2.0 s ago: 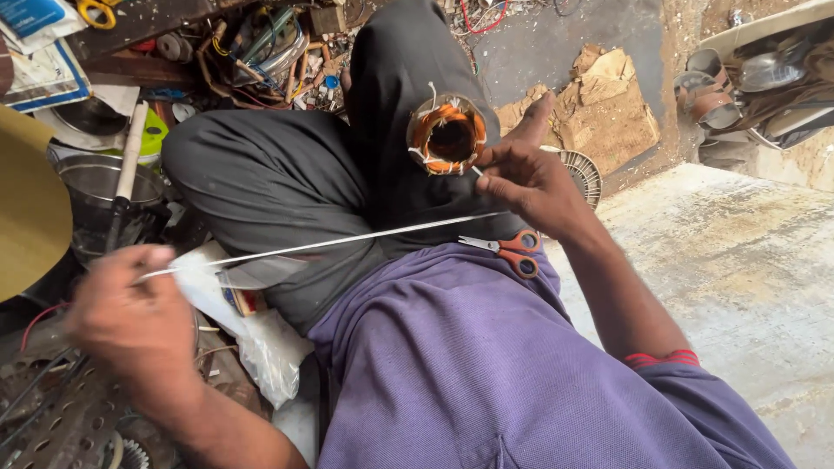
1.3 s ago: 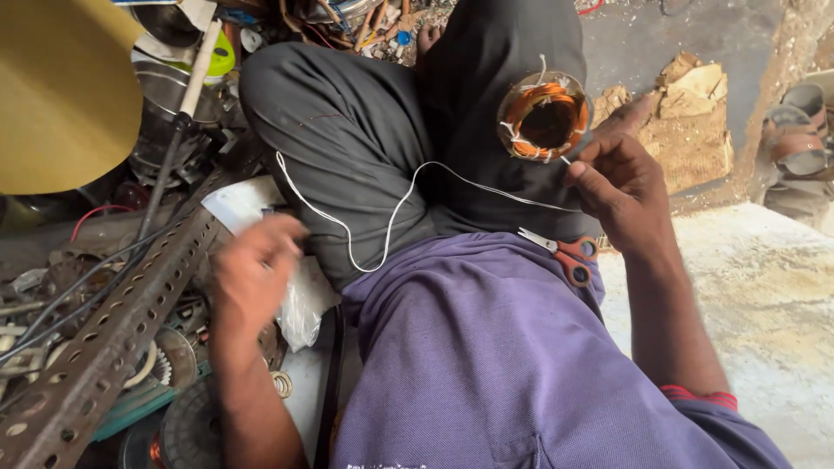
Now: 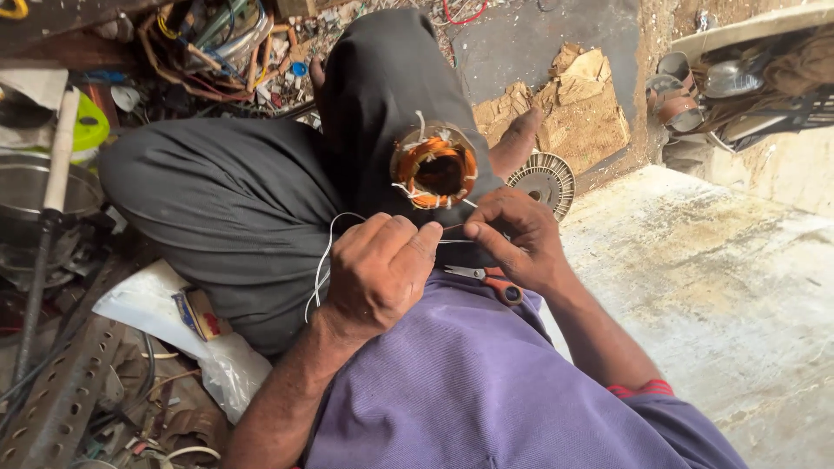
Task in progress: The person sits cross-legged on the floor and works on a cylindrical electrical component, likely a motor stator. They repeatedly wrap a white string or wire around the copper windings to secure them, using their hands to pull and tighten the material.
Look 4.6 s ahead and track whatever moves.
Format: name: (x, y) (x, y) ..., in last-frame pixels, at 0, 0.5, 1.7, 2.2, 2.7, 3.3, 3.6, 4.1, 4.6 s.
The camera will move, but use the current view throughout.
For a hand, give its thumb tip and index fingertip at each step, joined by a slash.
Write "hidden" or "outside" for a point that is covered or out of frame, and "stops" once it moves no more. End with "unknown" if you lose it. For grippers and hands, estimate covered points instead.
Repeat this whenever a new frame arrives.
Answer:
motor stator with copper windings: (434, 167) (429, 169) (404, 156) (415, 159) (423, 158) (435, 164) (453, 176) (453, 175) (433, 175)
white binding string: (326, 254) (296, 261) (285, 259) (297, 258) (301, 258) (319, 262) (329, 274) (333, 275) (496, 169)
left hand: (431, 231)/(425, 230) (403, 201)/(402, 190) (409, 191)/(401, 177) (419, 186)/(412, 181) (427, 186)/(418, 181) (436, 172)/(417, 190) (453, 181)/(432, 190) (455, 186)/(433, 194) (436, 259)/(418, 261)
right hand: (471, 228)/(477, 227) (481, 190)/(491, 158) (490, 151)/(486, 177) (484, 156)/(477, 177) (486, 154)/(476, 173) (480, 229)/(490, 214) (489, 188)/(495, 180) (487, 194)/(491, 189) (695, 180)/(695, 186)

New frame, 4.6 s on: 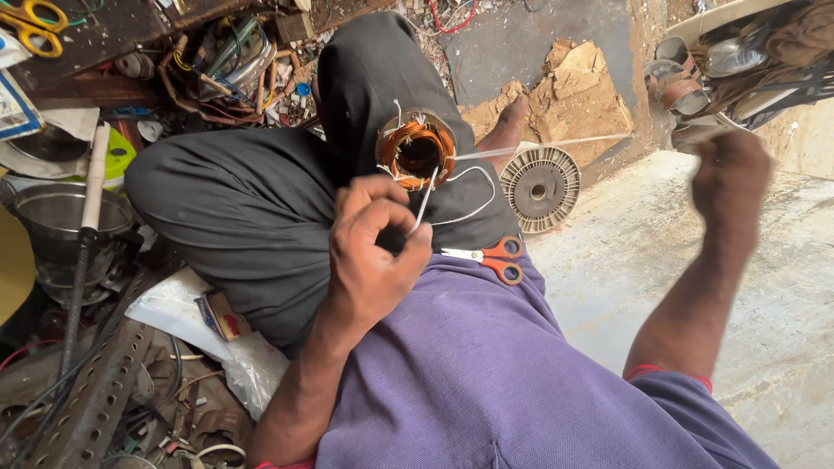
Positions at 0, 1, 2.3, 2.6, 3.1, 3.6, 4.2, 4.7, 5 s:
motor stator with copper windings: (416, 150) (416, 150) (435, 166) (425, 169) (423, 175) (427, 174) (470, 161) stops
white binding string: (489, 154) (548, 159) (444, 185) (433, 191) (424, 196) (422, 202) (457, 192) (416, 248) (396, 219)
left hand: (426, 230)/(408, 232) (433, 245)/(434, 194) (430, 218)/(431, 190) (432, 206)/(424, 185) (425, 208)/(418, 193) (427, 208)/(418, 192) (442, 215)/(443, 185) (387, 287)/(397, 264) (405, 293)/(407, 248)
right hand: (701, 149)/(702, 155) (668, 165)/(673, 164) (444, 181)/(453, 185) (433, 185)/(444, 190) (420, 192)/(432, 199) (427, 197)/(425, 196) (460, 234)/(468, 227) (526, 347)/(524, 336) (445, 308)/(448, 300)

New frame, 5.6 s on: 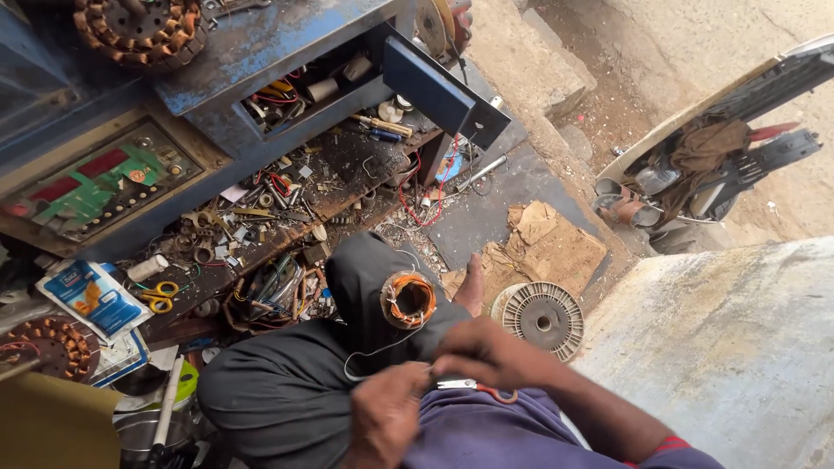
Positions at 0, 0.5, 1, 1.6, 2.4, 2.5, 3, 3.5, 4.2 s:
motor stator with copper windings: (408, 300) (408, 300) (408, 300) (415, 273) (404, 264) (401, 260) (381, 235) (378, 236) (382, 244)
white binding string: (365, 354) (338, 375) (347, 364) (414, 314) (336, 362) (334, 357) (331, 328) (331, 328) (333, 339)
left hand: (417, 380)/(411, 363) (432, 348)/(426, 327) (439, 337)/(438, 329) (402, 297)/(393, 292) (404, 289)/(398, 288) (406, 284)/(398, 282) (408, 276)/(399, 275) (411, 272)/(401, 274) (413, 278)/(403, 282)
right hand: (446, 367)/(448, 362) (451, 343)/(447, 337) (459, 330)/(453, 325) (448, 314)/(439, 246) (425, 308)/(428, 237) (424, 305)/(428, 235) (431, 304)/(428, 238) stops

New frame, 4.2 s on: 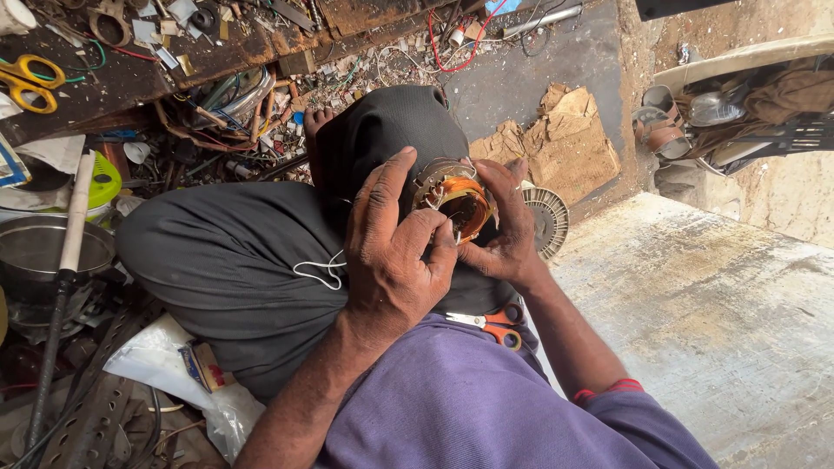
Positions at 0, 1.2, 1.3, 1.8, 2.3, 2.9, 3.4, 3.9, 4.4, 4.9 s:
motor stator with copper windings: (452, 202) (458, 200) (458, 201) (466, 198) (465, 198) (469, 198) (473, 199) (489, 196) (505, 182) (524, 167)
white binding string: (318, 270) (320, 269) (321, 270) (325, 266) (322, 262) (321, 261) (328, 265) (331, 265) (344, 246) (361, 218)
left hand: (447, 223)/(433, 224) (454, 227)/(438, 227) (453, 226)/(438, 228) (449, 224)/(434, 224) (447, 236)/(430, 233) (443, 232)/(429, 227) (455, 236)/(442, 232) (459, 225)/(446, 229) (464, 226)/(448, 230) (472, 223)/(456, 228)

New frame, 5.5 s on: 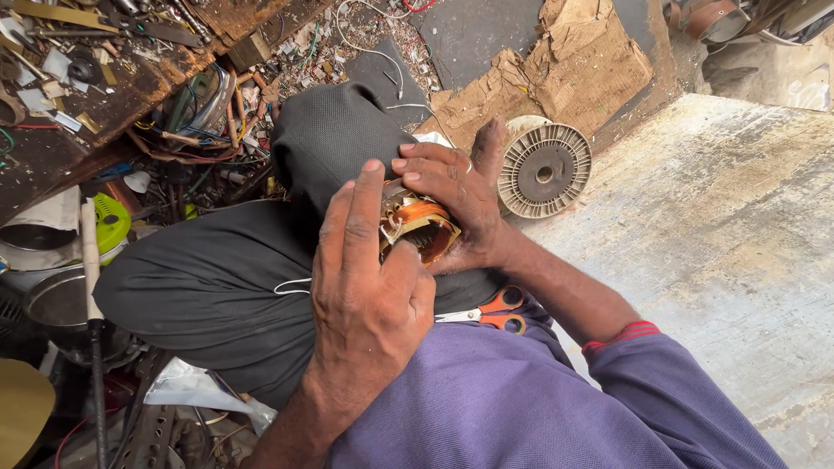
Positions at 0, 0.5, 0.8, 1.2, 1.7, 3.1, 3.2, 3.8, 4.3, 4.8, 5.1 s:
motor stator with copper windings: (417, 225) (416, 218) (409, 201) (411, 211) (407, 211) (395, 228) (400, 228) (398, 218) (404, 243) (409, 233) (401, 233)
white binding string: (292, 287) (296, 300) (294, 297) (431, 240) (427, 238) (477, 216) (419, 244) (473, 285) (423, 253) (413, 236) (409, 228)
left hand: (407, 254)/(396, 259) (411, 236)/(398, 242) (410, 223)/(399, 223) (414, 231)/(406, 225) (418, 229)/(403, 221) (394, 284)/(369, 293) (397, 290)/(372, 299) (448, 414)/(472, 380) (416, 275)/(406, 271) (411, 257)/(399, 258) (411, 261)/(402, 263)
right hand: (397, 268)/(407, 176) (426, 272)/(461, 200) (432, 241)/(450, 217) (432, 250)/(449, 235) (431, 249)/(444, 239) (746, 188)/(777, 163) (615, 221)/(640, 178) (422, 276)/(421, 267) (444, 282)/(441, 278) (445, 264)/(443, 263) (452, 261)/(451, 261)

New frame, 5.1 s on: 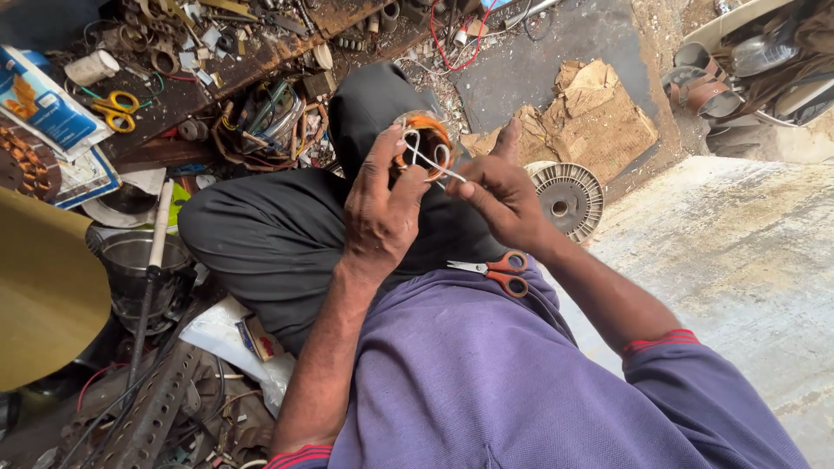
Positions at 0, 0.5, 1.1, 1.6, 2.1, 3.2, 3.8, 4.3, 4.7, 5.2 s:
motor stator with copper windings: (421, 146) (416, 147) (417, 146) (413, 153) (412, 154) (412, 155) (412, 155) (415, 159) (415, 157) (424, 170)
white binding string: (427, 159) (411, 154) (414, 149) (410, 155) (410, 157) (409, 163) (494, 184) (450, 193) (463, 203) (449, 208)
left hand: (426, 176)/(419, 170) (429, 181)/(425, 170) (424, 181)/(431, 168) (423, 198)/(418, 186) (427, 192)/(419, 180) (431, 183)/(421, 174) (431, 186)/(421, 181) (431, 189)/(420, 185) (426, 188)/(415, 183) (411, 183)/(402, 182)
right hand: (460, 186)/(459, 193) (425, 150)/(436, 140) (441, 168)/(444, 110) (437, 173)/(430, 115) (436, 176)/(430, 116) (442, 188)/(448, 119) (614, 208)/(619, 199) (455, 205)/(462, 188) (462, 169)/(467, 173) (444, 189)/(450, 202)

